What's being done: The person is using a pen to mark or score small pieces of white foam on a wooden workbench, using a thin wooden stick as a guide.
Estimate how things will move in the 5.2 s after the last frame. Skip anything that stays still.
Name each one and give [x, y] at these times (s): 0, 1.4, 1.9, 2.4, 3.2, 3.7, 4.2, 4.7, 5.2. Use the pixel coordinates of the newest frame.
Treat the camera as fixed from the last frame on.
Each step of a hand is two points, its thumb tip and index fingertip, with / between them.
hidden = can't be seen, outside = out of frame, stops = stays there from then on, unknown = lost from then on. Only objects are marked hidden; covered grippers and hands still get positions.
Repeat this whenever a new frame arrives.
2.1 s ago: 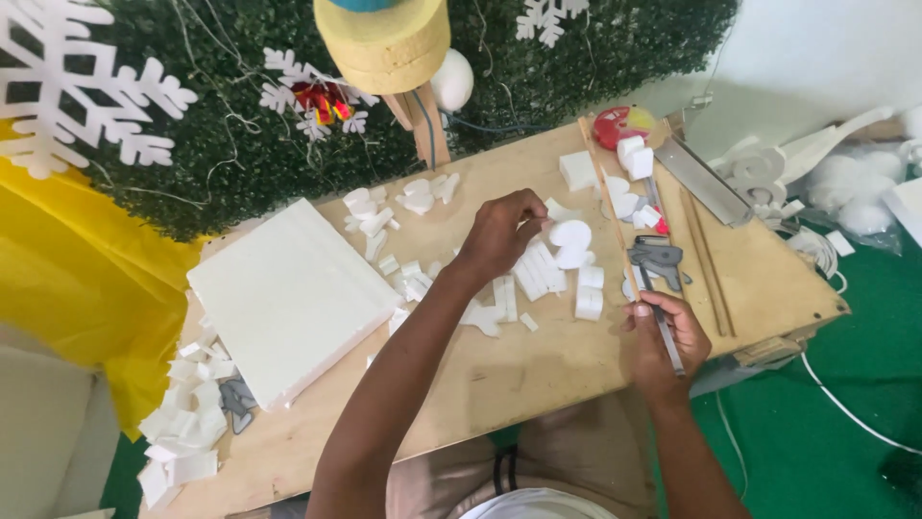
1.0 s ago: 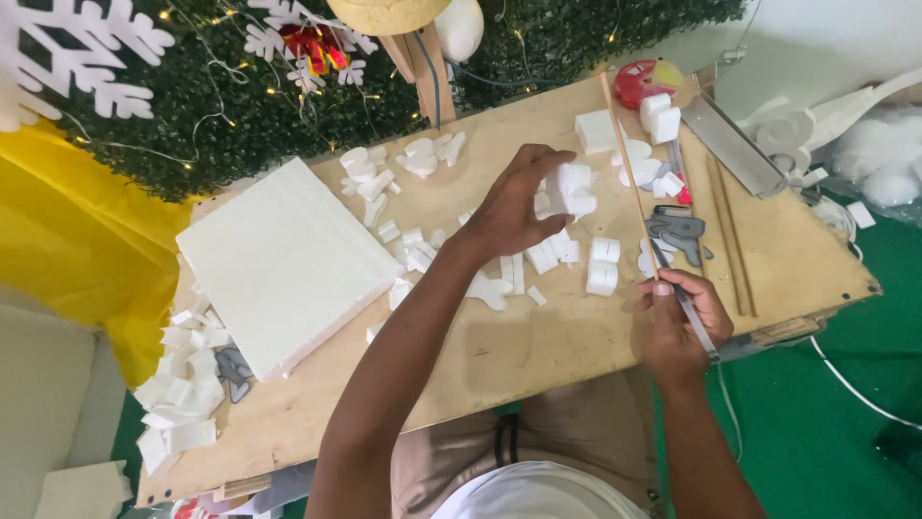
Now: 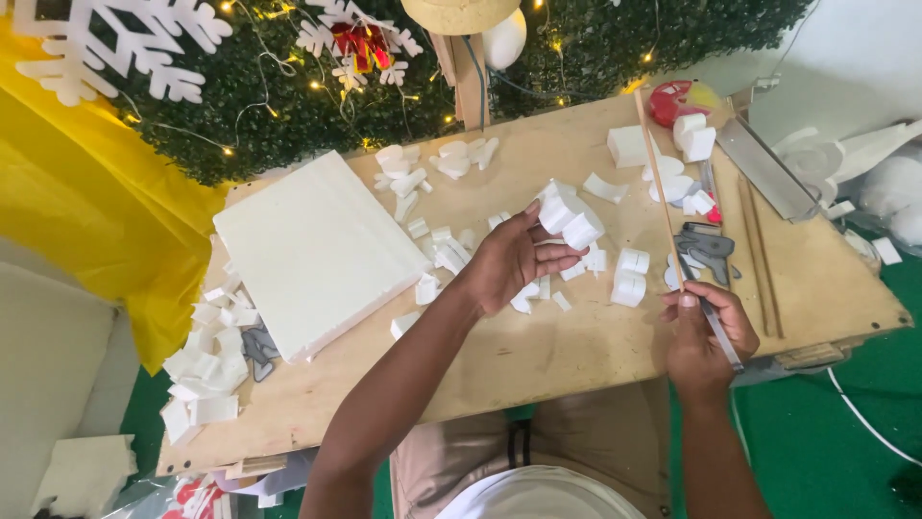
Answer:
thin pointed wooden stick: [660, 193] [663, 195] [657, 196] [663, 187] [600, 236] [429, 280] [433, 281] stops
gray pen: [712, 314] [717, 318] [711, 320] [717, 320] [658, 342] [519, 367] [515, 377] stops
thick white foam letter: [569, 216] [460, 271] [466, 297] [460, 311] [468, 317] stops
left hand: [537, 205]/[570, 214] [473, 297]/[441, 246] [476, 322]/[471, 268] [487, 356]/[468, 272] [440, 290]/[450, 272] [424, 268]/[434, 244] [426, 262]/[426, 241] [435, 269]/[425, 235] [431, 263]/[428, 252]
right hand: [688, 295]/[687, 288] [691, 293]/[693, 288] [685, 297]/[688, 289] [689, 293]/[692, 287] [635, 327]/[639, 322] [496, 358]/[494, 350] [495, 373]/[490, 363] stops

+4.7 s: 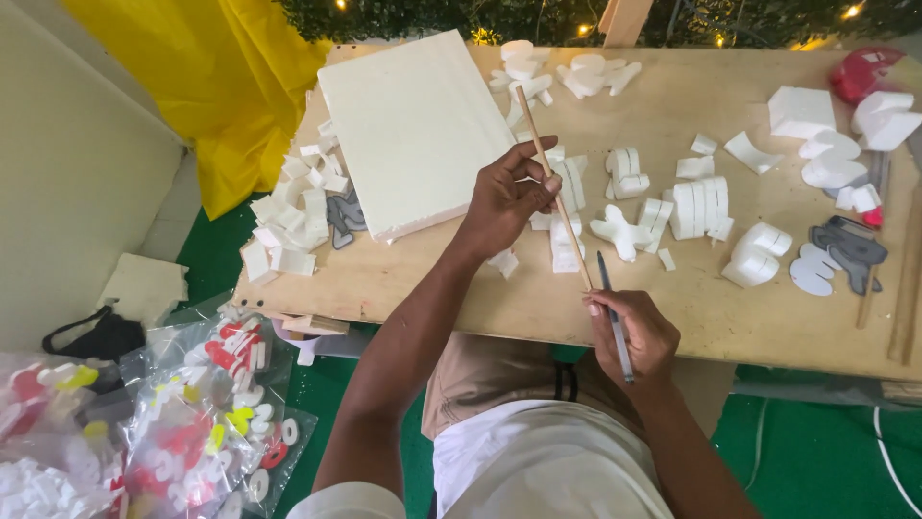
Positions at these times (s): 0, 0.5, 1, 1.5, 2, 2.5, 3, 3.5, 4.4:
thin pointed wooden stick: [556, 193] [552, 191] [562, 191] [564, 197] [567, 204] [574, 213] [575, 219] stops
gray pen: [615, 317] [611, 313] [617, 294] [615, 268] [608, 267] [614, 274] stops
left hand: [556, 181]/[555, 142] [551, 175]/[549, 162] [565, 197]/[562, 168] [566, 200]/[561, 171] [570, 206]/[567, 180] [578, 217]/[574, 191] [579, 220]/[575, 196] stops
right hand: [591, 304]/[589, 295] [589, 304]/[587, 292] [596, 292]/[593, 275] [587, 271]/[592, 249] [581, 271]/[587, 250] [584, 280]/[589, 255] stops

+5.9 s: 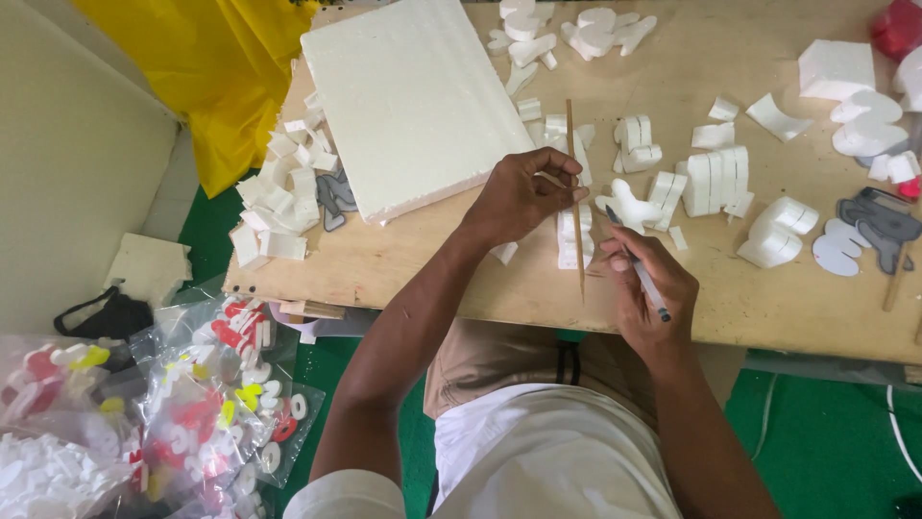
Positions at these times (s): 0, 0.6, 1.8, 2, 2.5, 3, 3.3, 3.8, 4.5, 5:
thin pointed wooden stick: [576, 200] [576, 200] [576, 201] [577, 202] [577, 202] [577, 203] [577, 202] [577, 202] [576, 201] [562, 181]
gray pen: [637, 264] [631, 261] [644, 227] [661, 218] [640, 268] [648, 249] [631, 238] [641, 237] [630, 232] [704, 254]
left hand: [576, 199]/[579, 178] [576, 199]/[579, 177] [577, 199]/[580, 178] [578, 199]/[580, 177] [577, 200]/[579, 178] [577, 200]/[579, 179] [577, 199]/[579, 178] [577, 199]/[579, 178] [577, 199]/[579, 178] [564, 172]/[565, 150]
right hand: [618, 258]/[610, 230] [614, 253]/[612, 227] [620, 234]/[619, 242] [633, 216]/[626, 214] [616, 263]/[610, 254] [623, 241]/[618, 230] [612, 234]/[606, 222] [615, 233]/[612, 227] [610, 226]/[604, 219] [682, 248]/[667, 239]

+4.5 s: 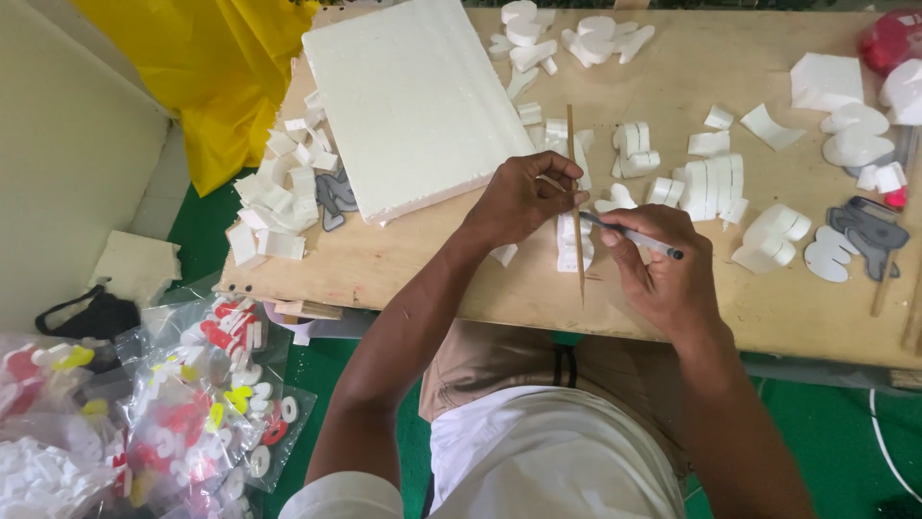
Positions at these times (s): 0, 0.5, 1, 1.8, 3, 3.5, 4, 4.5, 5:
thin pointed wooden stick: [576, 205] [563, 184] [551, 170] [537, 154] [537, 164] [537, 163] [550, 178] stops
gray pen: [631, 235] [702, 258] [686, 275] [675, 272] outside outside outside outside outside
thick white foam letter: [575, 242] [575, 242] [575, 242] [575, 242] [869, 165] [823, 176] stops
thick white foam letter: [903, 92] [903, 92] [903, 92] [903, 92] [903, 92] [903, 92] [914, 82] outside outside
left hand: [577, 202]/[579, 181] [566, 175]/[566, 154] [551, 155]/[550, 137] [537, 140]/[519, 121] [537, 145]/[536, 119] [536, 147]/[537, 127] [553, 153]/[551, 141] stops
right hand: [611, 228]/[605, 222] [680, 252]/[666, 243] [667, 270]/[654, 256] [658, 268]/[646, 252] [878, 188]/[900, 156] [893, 172]/[904, 149] outside outside outside

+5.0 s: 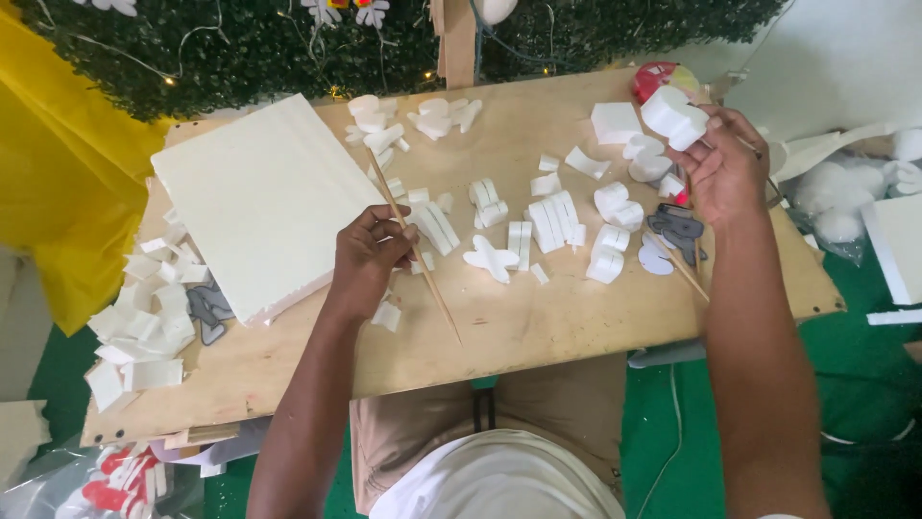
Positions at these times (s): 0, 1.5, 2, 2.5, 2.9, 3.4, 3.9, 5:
thin pointed wooden stick: [415, 248] [426, 240] [432, 243] [432, 244] [429, 244] [419, 241] [417, 237] [433, 235]
gray pen: [755, 159] [691, 269] [729, 271] [761, 236] [749, 227] [561, 299] [510, 305] [509, 313]
thick white foam letter: [674, 117] [467, 307] stops
short wooden stick: [681, 270] [681, 270] [676, 254] [702, 257] stops
long wooden stick: [703, 238] [703, 238] [703, 238] [718, 209] [718, 210] [715, 257] stops
left hand: [413, 230]/[407, 220] [426, 225]/[418, 217] [433, 229]/[425, 220] [434, 232]/[427, 222] [429, 232]/[419, 219] [410, 220]/[402, 198] [407, 215]/[379, 186] [437, 238]/[426, 207]
right hand: [709, 122]/[706, 115] [659, 263]/[671, 250] [704, 273]/[709, 261] [747, 239]/[742, 227] [735, 233]/[734, 221] [535, 309]/[530, 292] [491, 324]/[484, 300] [487, 329]/[479, 306]

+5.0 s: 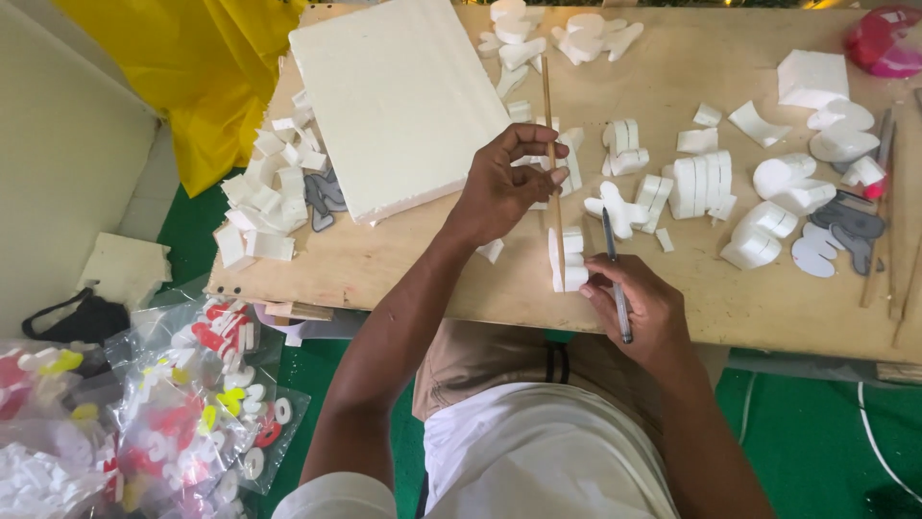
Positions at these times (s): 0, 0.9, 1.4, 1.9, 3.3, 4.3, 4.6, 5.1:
thin pointed wooden stick: [555, 173] [564, 184] [560, 186] [563, 189] [566, 197] [564, 195] [563, 197] [566, 205]
left hand: [559, 177]/[556, 140] [567, 187]/[567, 160] [565, 190]/[567, 163] [567, 192]/[569, 163] [568, 199]/[571, 169] [568, 200]/[571, 168] [567, 200]/[572, 170] [572, 204]/[577, 177]

